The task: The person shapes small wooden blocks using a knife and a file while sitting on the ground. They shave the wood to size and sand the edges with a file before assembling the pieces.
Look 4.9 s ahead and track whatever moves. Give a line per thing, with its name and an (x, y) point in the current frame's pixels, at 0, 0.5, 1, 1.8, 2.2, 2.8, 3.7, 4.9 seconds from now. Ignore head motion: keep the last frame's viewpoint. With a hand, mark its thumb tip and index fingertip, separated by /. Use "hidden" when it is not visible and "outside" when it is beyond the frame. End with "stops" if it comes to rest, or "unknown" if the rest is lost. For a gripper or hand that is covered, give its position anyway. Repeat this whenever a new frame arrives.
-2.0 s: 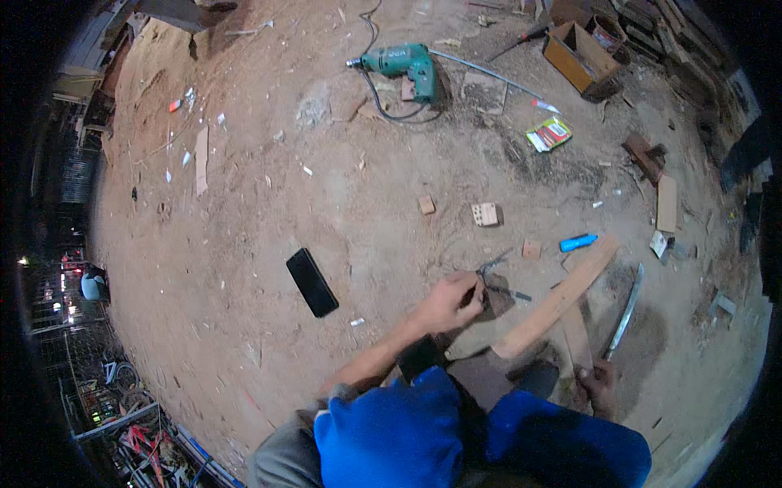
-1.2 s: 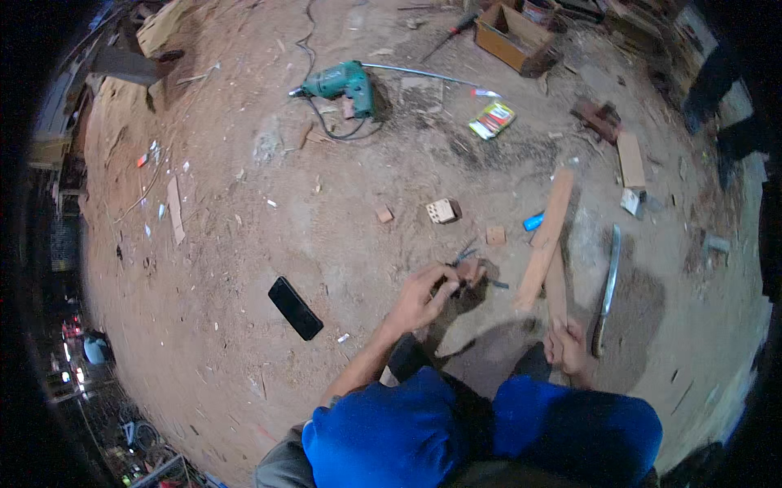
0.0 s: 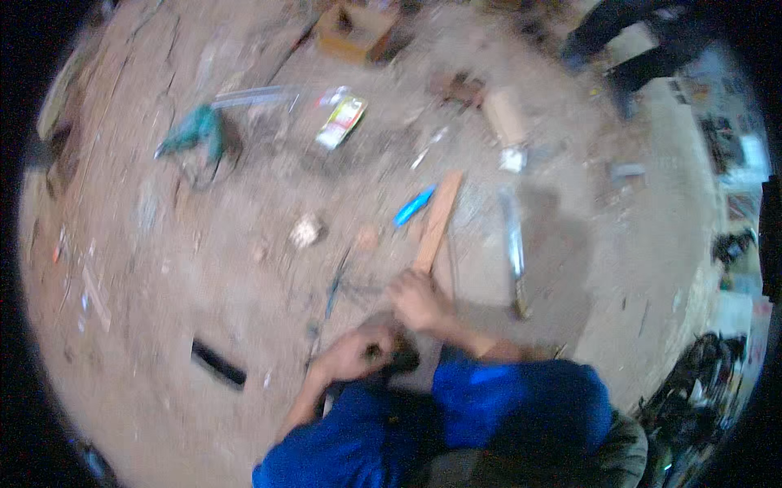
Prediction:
wooden block assembly with rubber strip attached: (389, 335) (368, 302) (347, 299) (345, 350) (339, 329) (342, 314) (357, 300) (339, 306)
grey rubber strip: (332, 296) (332, 296) (332, 296) (332, 296) (319, 305) (343, 299) (374, 288) (423, 265)
dark rubber strip: (367, 290) hidden hidden (412, 359) stops
left hand: (385, 356)/(385, 354) (361, 317)/(361, 312) (344, 318)/(342, 315) (332, 370)/(331, 364) (327, 354)/(325, 350) (323, 330)/(320, 332) (374, 336)/(365, 311) (321, 311)/(322, 310)
right hand: (397, 310)/(391, 299) (397, 330)/(382, 309) (416, 346)/(407, 332) (331, 302)/(317, 290) (338, 298)/(328, 286) (361, 300)/(353, 289) (395, 301)/(388, 297) (431, 282)/(425, 279)

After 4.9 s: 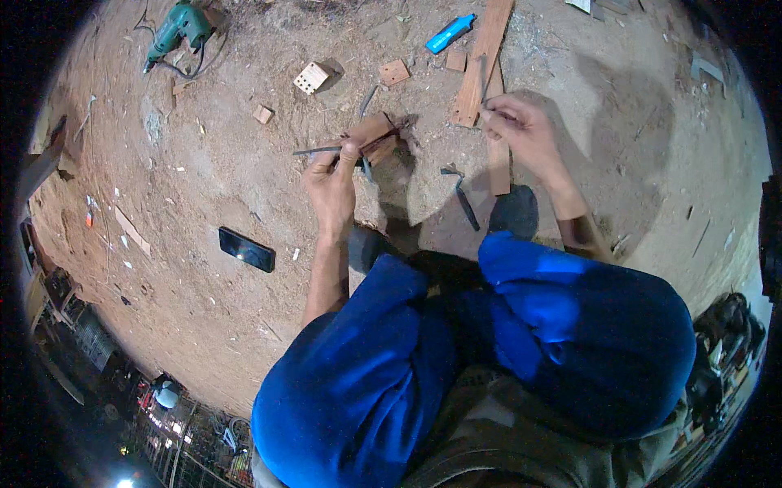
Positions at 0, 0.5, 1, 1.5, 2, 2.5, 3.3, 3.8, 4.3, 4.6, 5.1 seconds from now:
wooden block assembly with rubber strip attached: (374, 137) (407, 141) (413, 141) (414, 142) (413, 141) (418, 138) (424, 132) (423, 136) (434, 144) (427, 157) (421, 155)
grey rubber strip: (484, 85) (461, 106) stops
left hand: (350, 144)/(353, 143) (402, 151)/(410, 151) (407, 174)/(403, 141) (403, 166)/(405, 152) (407, 164)/(411, 147) (407, 162)/(415, 139) (411, 161)/(430, 140) (406, 157)/(404, 145) (405, 163)/(390, 161) (408, 168)/(380, 174) (415, 172)/(386, 185)
right hand: (495, 109)/(487, 104) (409, 174)/(417, 140) (458, 177)/(449, 167) (466, 165)/(460, 155) (456, 154)/(452, 146) (453, 153)/(449, 146) (430, 162)/(424, 148) (444, 158)/(439, 147) (452, 176)/(447, 161) (460, 188)/(460, 175) (466, 183)/(481, 178)

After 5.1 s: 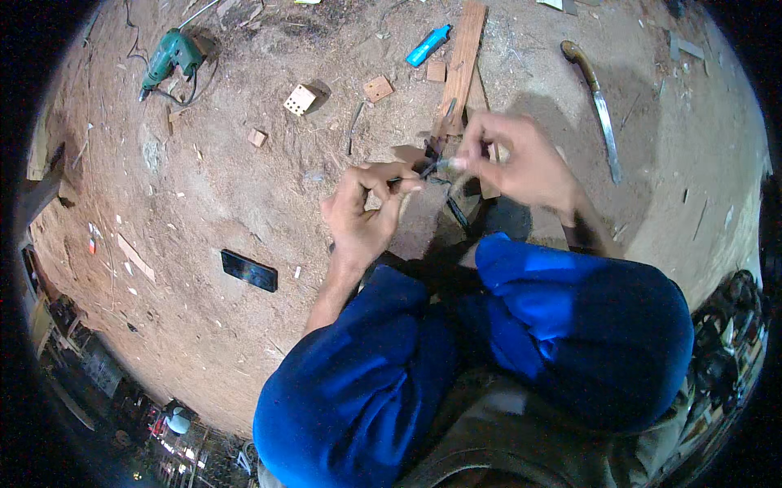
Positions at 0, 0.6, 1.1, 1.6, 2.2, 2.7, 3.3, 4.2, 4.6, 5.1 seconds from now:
wooden block assembly with rubber strip attached: (418, 161) (447, 191) (454, 200) (431, 198) (423, 151) (439, 153) (439, 149) (446, 163) (455, 156) (450, 148)
left hand: (413, 178)/(386, 190) (419, 178)/(384, 193) (417, 179)/(379, 196) (411, 178)/(373, 196) (406, 173)/(368, 193) (409, 172)/(374, 187) (422, 169)/(401, 158) (438, 162)/(432, 152) (442, 150)/(440, 142) (434, 172)/(426, 168)
right hand: (462, 186)/(476, 180) (463, 192)/(487, 184) (472, 164)/(490, 162) (469, 199)/(486, 194) (477, 185)/(503, 181) (471, 179)/(474, 170) (466, 204)/(439, 170) (457, 150)/(454, 153) (457, 150)/(451, 148) (485, 127)/(484, 101)

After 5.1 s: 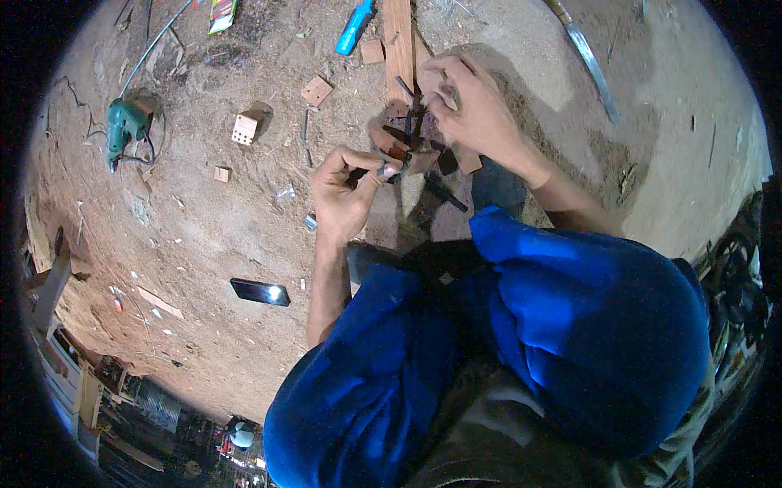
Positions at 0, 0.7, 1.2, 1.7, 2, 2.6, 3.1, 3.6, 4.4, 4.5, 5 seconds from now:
long wooden slat with drilled holes: (398, 51) (359, 93) (360, 135) (385, 104) (371, 110) (371, 110) (371, 110) (371, 110) (370, 133) (373, 142) (373, 158)
wooden block assembly with rubber strip attached: (393, 138) (340, 164) (346, 199) (342, 178) (343, 187) (352, 187) (349, 177) (351, 175) (370, 188) (374, 187) (346, 191)
left hand: (385, 169)/(374, 169) (342, 181)/(329, 185) (329, 189)/(324, 177) (319, 179)/(323, 169) (340, 184)/(348, 179) (368, 192)/(361, 183) (369, 186)/(365, 177) (365, 181)/(360, 171) (345, 168)/(346, 160) (349, 168)/(350, 159) (354, 178)/(354, 167)
right hand: (428, 100)/(417, 72) (375, 97)/(340, 63) (387, 135)/(331, 121) (398, 123)/(361, 100) (361, 177)/(335, 159) (363, 177)/(372, 167) (364, 179)/(380, 171) (361, 171)/(362, 165) (396, 142)/(357, 130) (397, 150)/(357, 138) (401, 163)/(358, 164)

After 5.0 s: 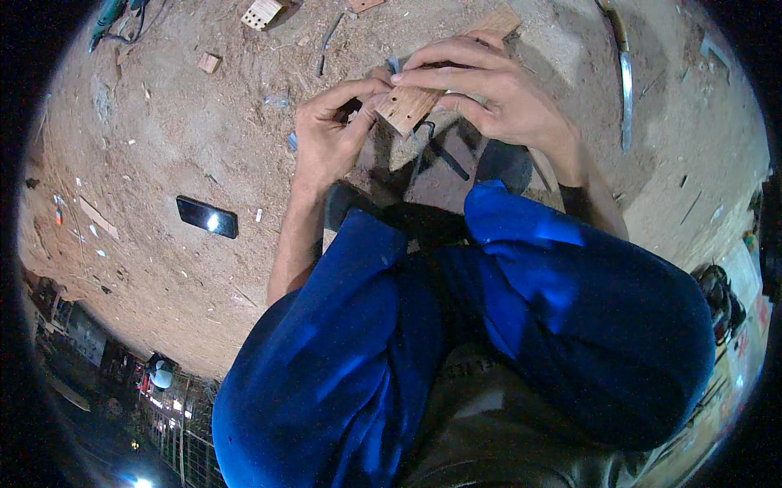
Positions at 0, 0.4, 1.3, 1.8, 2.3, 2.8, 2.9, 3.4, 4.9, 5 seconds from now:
long wooden slat with drilled holes: (437, 78) (437, 79) (435, 79) (420, 79) (397, 85) (397, 98) (400, 98) (444, 72) (463, 89) (456, 94)
wooden block assembly with rubber strip attached: (364, 112) (372, 115) (390, 124) (382, 121) (364, 126) (361, 135) (361, 136) (357, 127) hidden hidden
left hand: (380, 100)/(383, 89) (374, 108)/(376, 96) (387, 105)/(385, 92) (369, 99)/(371, 88) (353, 99)/(363, 87) (360, 95)/(369, 82) (361, 95)/(370, 83) (349, 86)/(358, 76) (430, 113)/(434, 97) (429, 109)/(432, 95)
right hand: (445, 102)/(403, 82) (446, 97)/(399, 80) (451, 91)/(411, 59) (450, 96)/(406, 70) (428, 111)/(370, 74) (402, 121)/(374, 83) (405, 124)/(382, 87) (429, 95)/(423, 63) (462, 97)/(449, 80) (457, 94)/(447, 78)

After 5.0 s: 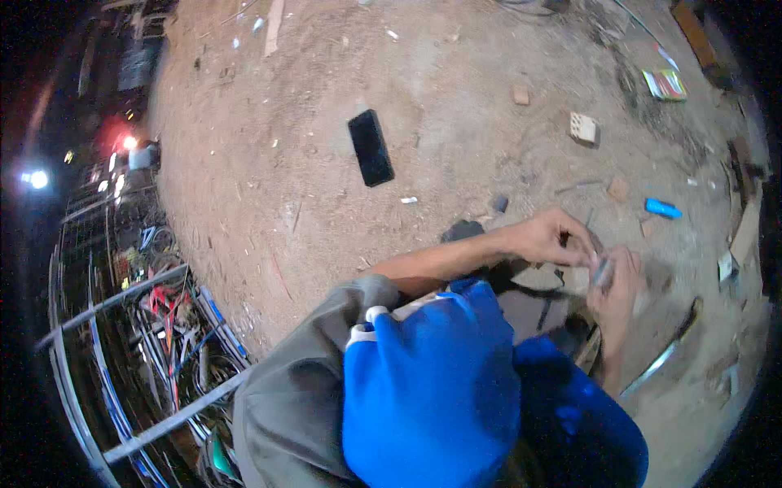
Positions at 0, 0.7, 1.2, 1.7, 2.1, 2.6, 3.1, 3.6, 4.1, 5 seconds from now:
long wooden slat with drilled holes: (611, 271) (629, 254) (630, 256) (635, 261) (618, 259) (608, 259) (598, 257) (598, 245) (594, 243) (593, 259)
wooden block assembly with rubber strip attached: hidden hidden hidden hidden (558, 233) (554, 238) (551, 239) (556, 235) (553, 233) (559, 203)
left hand: (589, 262)/(596, 256) (596, 248)/(602, 244) (594, 241)/(601, 236) (593, 236)/(599, 230) (582, 215)/(584, 212) (579, 227)/(587, 222) (574, 225)/(581, 221) (584, 211)/(588, 211) (583, 191)/(589, 193) (562, 164)/(567, 161)
right hand: (604, 269)/(611, 257) (611, 244)/(619, 240) (608, 243)/(618, 240) (603, 244)/(620, 226) (603, 257)/(637, 235) (582, 265)/(602, 234) (575, 264)/(606, 237) (589, 244)/(608, 223) (593, 244)/(614, 223) (527, 221)/(533, 208)

